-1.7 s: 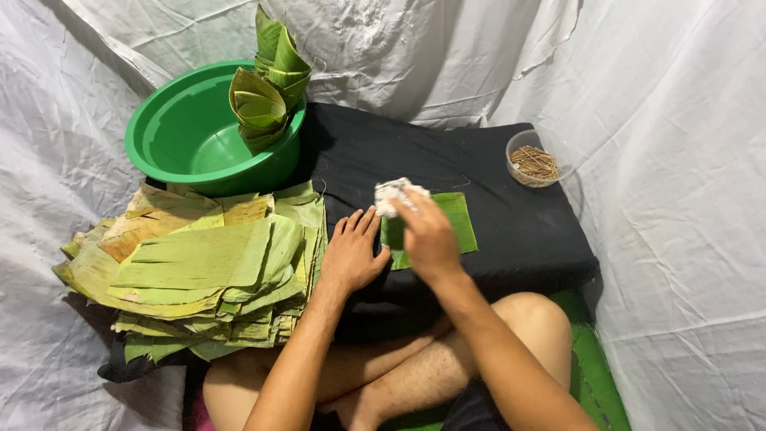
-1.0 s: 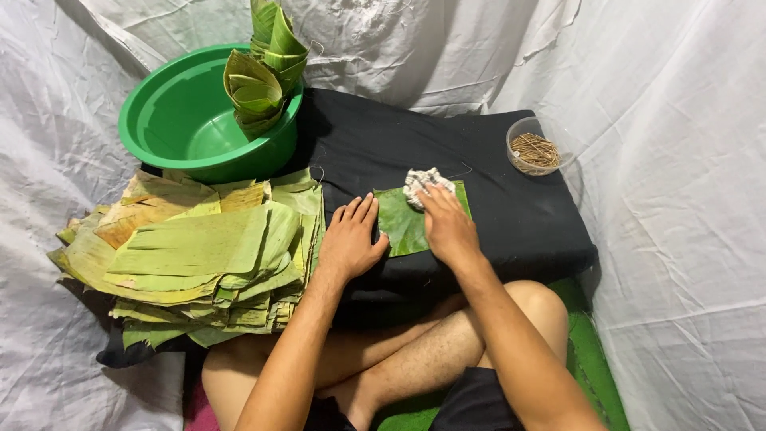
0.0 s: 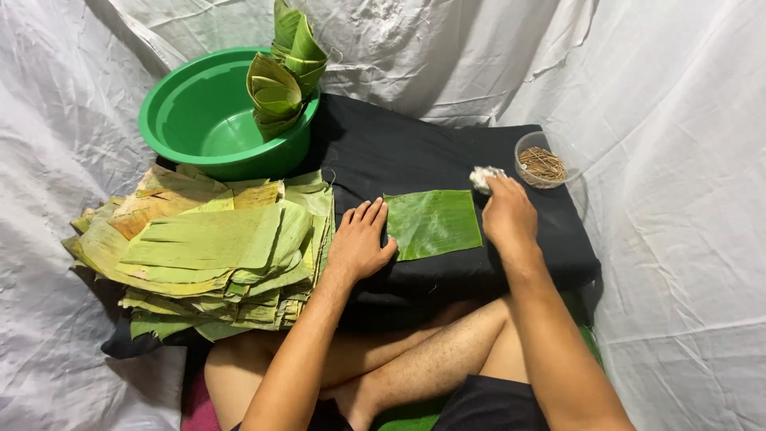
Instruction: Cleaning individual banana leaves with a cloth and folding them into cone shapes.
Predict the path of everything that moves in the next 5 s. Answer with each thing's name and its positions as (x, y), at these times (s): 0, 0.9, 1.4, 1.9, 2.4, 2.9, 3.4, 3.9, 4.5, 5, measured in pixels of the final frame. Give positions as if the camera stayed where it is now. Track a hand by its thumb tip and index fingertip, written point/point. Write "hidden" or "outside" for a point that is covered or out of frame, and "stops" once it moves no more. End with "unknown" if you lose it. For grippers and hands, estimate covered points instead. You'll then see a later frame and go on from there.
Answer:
white checkered cloth: (485, 180) (417, 204) (462, 201) (483, 197) (406, 191) (403, 217) (463, 209) (482, 208) (449, 187) (407, 232)
left hand: (391, 243)/(384, 207) (392, 243)/(383, 207) (393, 241)/(383, 205) (393, 243)/(384, 205) (404, 248)/(383, 206) (405, 249)/(382, 212) (406, 248)/(384, 206) (397, 237)/(386, 205) (396, 234)/(388, 205) (387, 238)/(389, 204)
right hand: (495, 199)/(486, 179) (432, 232)/(410, 212) (473, 229)/(456, 208) (492, 222)/(475, 201) (433, 221)/(408, 195) (423, 241)/(400, 225) (478, 236)/(458, 216) (501, 232)/(477, 215) (470, 220)/(450, 190) (421, 262)/(406, 237)

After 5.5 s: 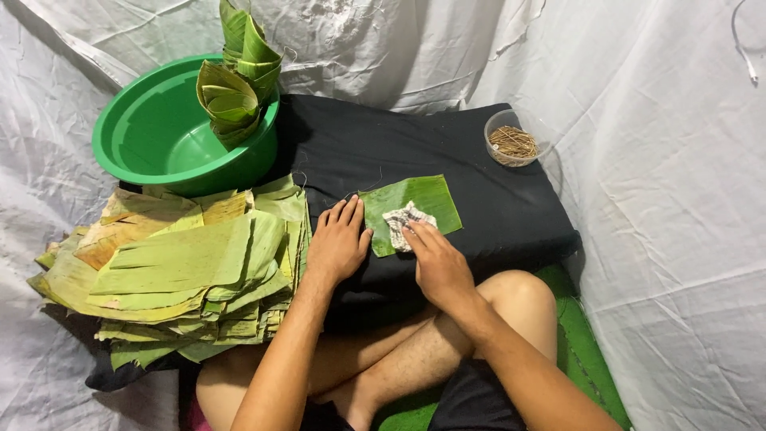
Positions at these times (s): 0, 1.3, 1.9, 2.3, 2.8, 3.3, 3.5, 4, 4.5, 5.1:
white checkered cloth: (407, 224) (516, 187) (515, 211) stops
green banana leaf piece: (413, 208) (409, 213) (406, 214) (404, 215) (401, 213) (393, 184) (392, 198) (385, 217) (388, 220) (385, 214)
left hand: (370, 232)/(360, 203) (369, 231)/(358, 201) (396, 242)/(384, 206) (405, 252)/(382, 209) (405, 254)/(379, 208) (368, 232)/(372, 172) (386, 223)/(385, 186) (367, 234)/(371, 204) (373, 227)/(368, 192) (353, 212)/(361, 191)
right hand: (424, 252)/(404, 230) (517, 213)/(510, 188) (445, 211)/(449, 202) (435, 209)/(451, 201) (425, 203)/(437, 193) (396, 202)/(398, 166) (394, 197)/(391, 162) (379, 209)/(374, 190) (387, 201)/(382, 187) (387, 206)/(394, 197)

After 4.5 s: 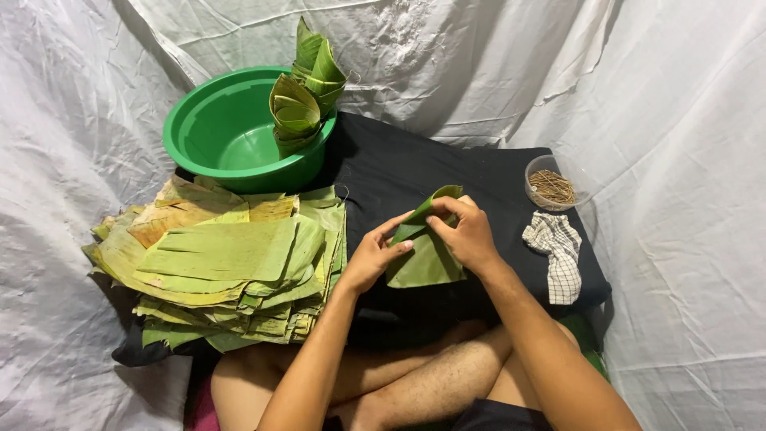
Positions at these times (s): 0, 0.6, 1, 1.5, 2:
green banana leaf piece: (427, 242) (424, 236) (428, 235) (427, 238) (421, 223)
left hand: (412, 246)/(412, 212) (394, 229)/(404, 210) (410, 236)/(408, 215) (397, 225)/(407, 217) (389, 226)/(401, 215)
right hand: (430, 223)/(427, 209) (428, 228)/(436, 220) (436, 227)/(440, 218) (436, 231)/(437, 224) (444, 238)/(444, 217)

